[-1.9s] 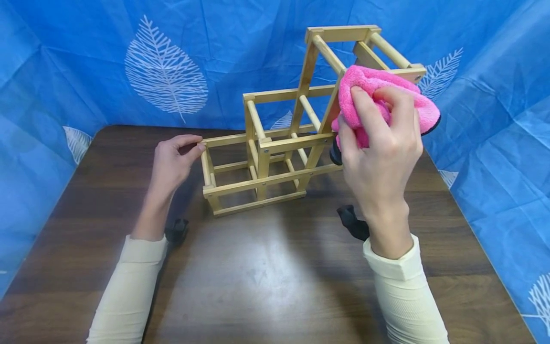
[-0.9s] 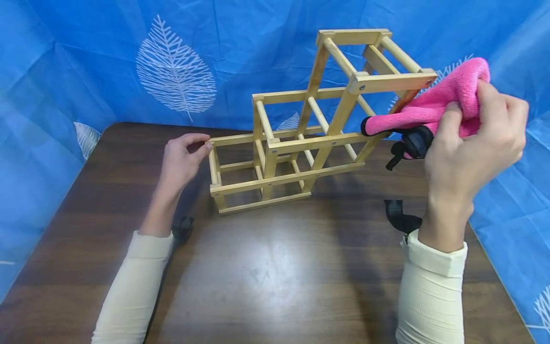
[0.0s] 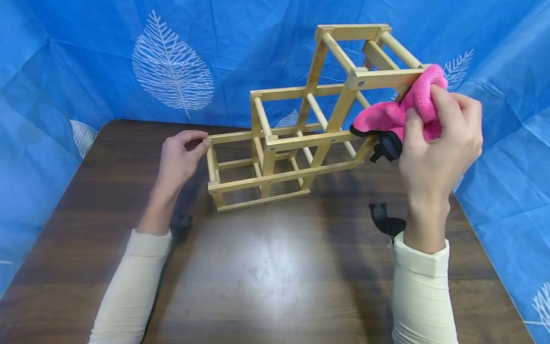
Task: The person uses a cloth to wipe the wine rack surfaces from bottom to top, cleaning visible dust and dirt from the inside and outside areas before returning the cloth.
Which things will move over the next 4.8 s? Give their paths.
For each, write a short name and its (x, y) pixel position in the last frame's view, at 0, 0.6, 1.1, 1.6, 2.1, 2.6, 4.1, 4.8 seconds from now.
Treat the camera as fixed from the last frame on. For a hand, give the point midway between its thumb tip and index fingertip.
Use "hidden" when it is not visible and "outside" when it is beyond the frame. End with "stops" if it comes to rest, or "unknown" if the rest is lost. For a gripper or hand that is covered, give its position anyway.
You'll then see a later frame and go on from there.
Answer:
pink cleaning cloth with dark trim: (408, 107) (389, 107) (384, 104) (370, 115) (372, 137) (455, 153) (379, 143) (352, 149)
right hand: (428, 91) (393, 98) (346, 115) (333, 128) (374, 135) (488, 146) (368, 140) (319, 153)

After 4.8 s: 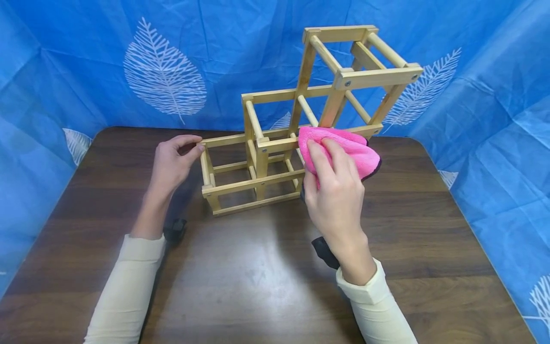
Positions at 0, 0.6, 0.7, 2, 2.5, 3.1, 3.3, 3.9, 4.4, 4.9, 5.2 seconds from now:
pink cleaning cloth with dark trim: (342, 149) (306, 155) (308, 155) (354, 156) (385, 155) (351, 170) (345, 170) (332, 178) (311, 188) (295, 190) (289, 192)
right hand: (309, 153) (276, 165) (279, 164) (373, 138) (415, 140) (365, 156) (356, 158) (339, 167) (316, 179) (290, 186) (272, 194)

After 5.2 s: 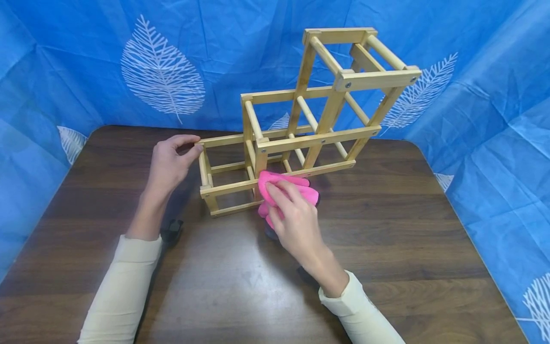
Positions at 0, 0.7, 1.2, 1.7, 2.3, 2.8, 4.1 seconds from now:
pink cleaning cloth with dark trim: (287, 193) (254, 198) (254, 202) (294, 195) (324, 187) (349, 184) (315, 196)
right hand: (270, 195) (227, 205) (223, 204) (272, 195) (324, 181) (360, 169) (299, 196)

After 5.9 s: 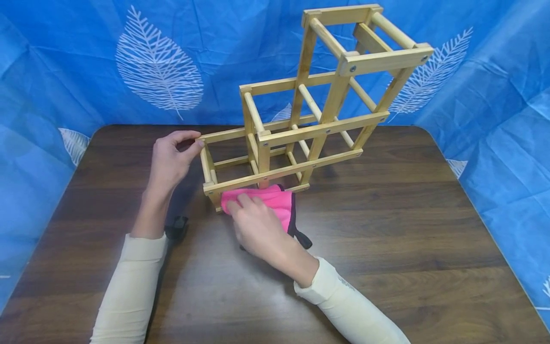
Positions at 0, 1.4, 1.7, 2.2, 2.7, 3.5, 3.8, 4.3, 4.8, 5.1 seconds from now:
pink cleaning cloth with dark trim: (266, 204) (285, 201) (286, 204) (297, 212) (297, 214) (277, 222) (294, 218) (388, 169) (394, 167) (393, 167)
left hand: (201, 137) (202, 136) (202, 136) (202, 137) (202, 137) (202, 136) (202, 137) (234, 139) (266, 133) (260, 127)
right hand: (236, 215) (258, 210) (263, 207) (293, 196) (294, 195) (273, 197) (296, 196) (410, 150) (419, 146) (418, 146)

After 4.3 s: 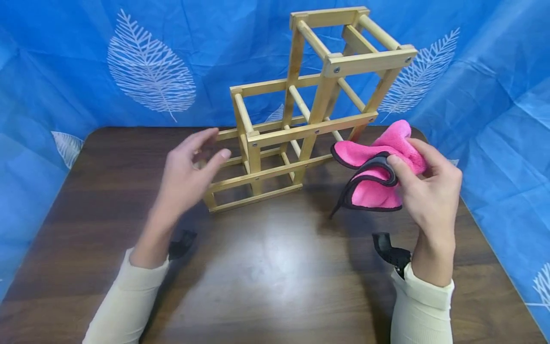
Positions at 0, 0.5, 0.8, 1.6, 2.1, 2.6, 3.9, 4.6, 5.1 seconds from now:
pink cleaning cloth with dark trim: (376, 168) (382, 166) (382, 167) (405, 170) (428, 164) (397, 155) (343, 175) (327, 191) (302, 200)
wooden wine rack: (294, 122) (294, 122) (294, 123) (281, 138) (277, 142) (268, 141) stops
left hand: (224, 140) (256, 133) (250, 128) (222, 123) (225, 111) (207, 102) (210, 99) stops
right hand: (398, 149) (407, 145) (406, 145) (434, 154) (465, 171) (418, 178) (352, 183) (335, 205) (294, 224)

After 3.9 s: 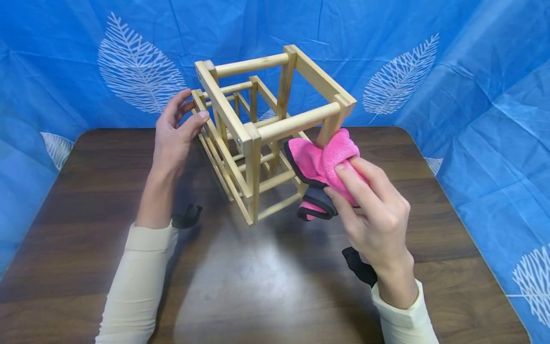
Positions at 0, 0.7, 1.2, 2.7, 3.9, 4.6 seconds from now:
pink cleaning cloth with dark trim: (325, 170) (309, 185) (285, 194) hidden (286, 216) (301, 217)
right hand: (334, 178) (317, 198) (277, 217) unknown

